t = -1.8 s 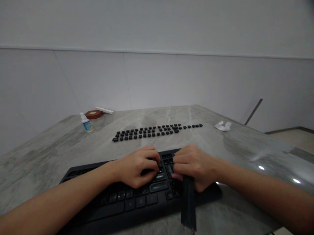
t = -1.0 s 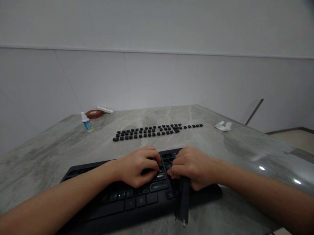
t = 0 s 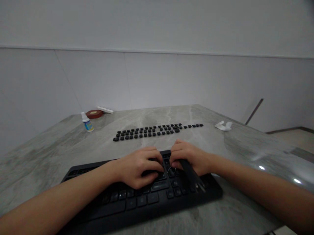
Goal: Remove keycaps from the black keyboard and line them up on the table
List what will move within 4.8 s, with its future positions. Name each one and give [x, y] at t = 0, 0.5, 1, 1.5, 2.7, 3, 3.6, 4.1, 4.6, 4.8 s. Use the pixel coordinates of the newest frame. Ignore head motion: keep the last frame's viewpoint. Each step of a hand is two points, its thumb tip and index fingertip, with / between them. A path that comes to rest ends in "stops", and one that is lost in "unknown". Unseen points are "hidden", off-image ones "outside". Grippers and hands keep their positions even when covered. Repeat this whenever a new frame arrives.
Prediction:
black keycap puller: [189, 172] [171, 154] [176, 163] [181, 173] [182, 145] [181, 162] [188, 161] [183, 160] [172, 168] [172, 170]
left hand: [157, 176]/[166, 175] [162, 194]/[176, 173] [162, 195]/[177, 179] [164, 190]/[176, 188] [165, 185]/[180, 174] [165, 183]/[178, 177] [164, 170]/[171, 167] [160, 159]/[164, 155] [160, 164]/[163, 162] [161, 163]/[163, 161]
right hand: [174, 167]/[173, 168] [173, 158]/[167, 155] [172, 163]/[165, 161] [170, 166]/[165, 166] [174, 153]/[169, 159] [173, 159]/[168, 163] [172, 154]/[166, 157] [172, 150]/[163, 148] [165, 164]/[159, 151] [165, 163]/[161, 151]

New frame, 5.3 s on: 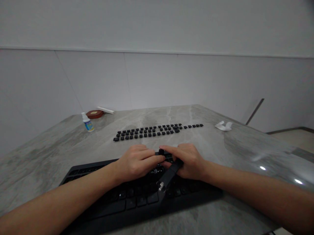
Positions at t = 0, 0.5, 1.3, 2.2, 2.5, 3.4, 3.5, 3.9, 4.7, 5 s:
black keycap puller: [171, 171] [174, 172] [191, 131] [191, 131] [191, 131] [189, 130] [189, 130] [189, 130] [187, 127] [188, 124]
long black keycap: [163, 153] [164, 155] hidden hidden hidden hidden hidden hidden [182, 131] [184, 131]
right hand: [165, 162]/[161, 149] [166, 164]/[162, 152] [188, 134]/[184, 127] [189, 136]/[187, 131] [188, 135]/[187, 131] [186, 134]/[183, 131] [186, 134]/[183, 131] [186, 134]/[183, 131] [183, 131]/[181, 130] [185, 128]/[184, 127]

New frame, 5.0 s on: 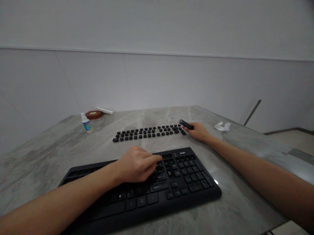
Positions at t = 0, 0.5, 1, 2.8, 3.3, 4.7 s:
black keycap puller: [187, 125] [187, 125] [187, 125] hidden [203, 128] [204, 160]

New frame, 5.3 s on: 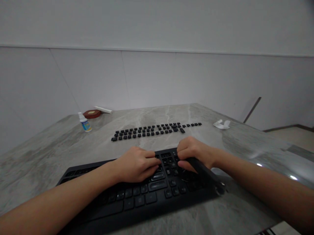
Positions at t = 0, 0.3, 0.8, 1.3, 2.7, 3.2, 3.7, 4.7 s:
black keycap puller: [203, 170] [202, 176] [193, 168] [197, 177] [183, 166] [179, 160] [179, 157] [183, 164]
left hand: [157, 168]/[161, 164] [157, 167]/[161, 164] [157, 167]/[161, 164] [157, 167]/[161, 165] [158, 172]/[170, 170] [158, 172]/[170, 169] [159, 171]/[170, 169] [161, 191]/[171, 169]
right hand: [180, 165]/[191, 164] [187, 174]/[197, 167] [180, 163]/[193, 161] [179, 165]/[192, 165] [175, 162]/[175, 163] [181, 164]/[174, 165] [176, 162]/[175, 167] [183, 167]/[176, 170]

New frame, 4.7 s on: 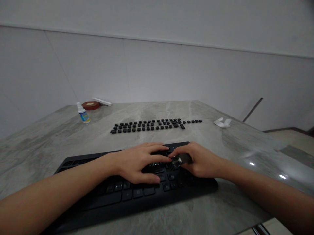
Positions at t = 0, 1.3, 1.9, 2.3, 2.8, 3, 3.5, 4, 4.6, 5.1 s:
black keycap puller: [183, 159] [178, 166] [177, 157] [176, 160] [177, 161] [177, 160] [179, 153] [180, 143] [183, 143] [191, 143]
left hand: [159, 184]/[171, 163] [160, 218]/[181, 163] [156, 206]/[174, 160] [156, 206]/[175, 157] stops
right hand: [182, 162]/[175, 164] [185, 167]/[172, 164] [180, 158]/[168, 155] [180, 163]/[168, 156] [179, 161]/[171, 158] [179, 161]/[170, 158] [178, 155]/[176, 158] [172, 148]/[171, 151] [178, 147]/[175, 152] [178, 143]/[173, 146]

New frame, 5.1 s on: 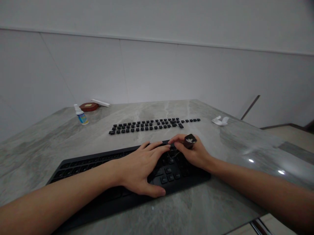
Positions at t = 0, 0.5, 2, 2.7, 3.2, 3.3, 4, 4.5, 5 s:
black keycap puller: [189, 142] [189, 167] [174, 166] [176, 156] [191, 123] stops
left hand: [164, 197]/[172, 149] [166, 187]/[167, 147] [166, 154]/[164, 157] [166, 153]/[167, 153] [164, 157]/[166, 153] [164, 158]/[166, 153] [164, 160]/[167, 154] stops
right hand: [176, 143]/[171, 145] [184, 157]/[173, 151] [171, 155]/[167, 151] [174, 144]/[170, 140] [189, 126]/[188, 125] stops

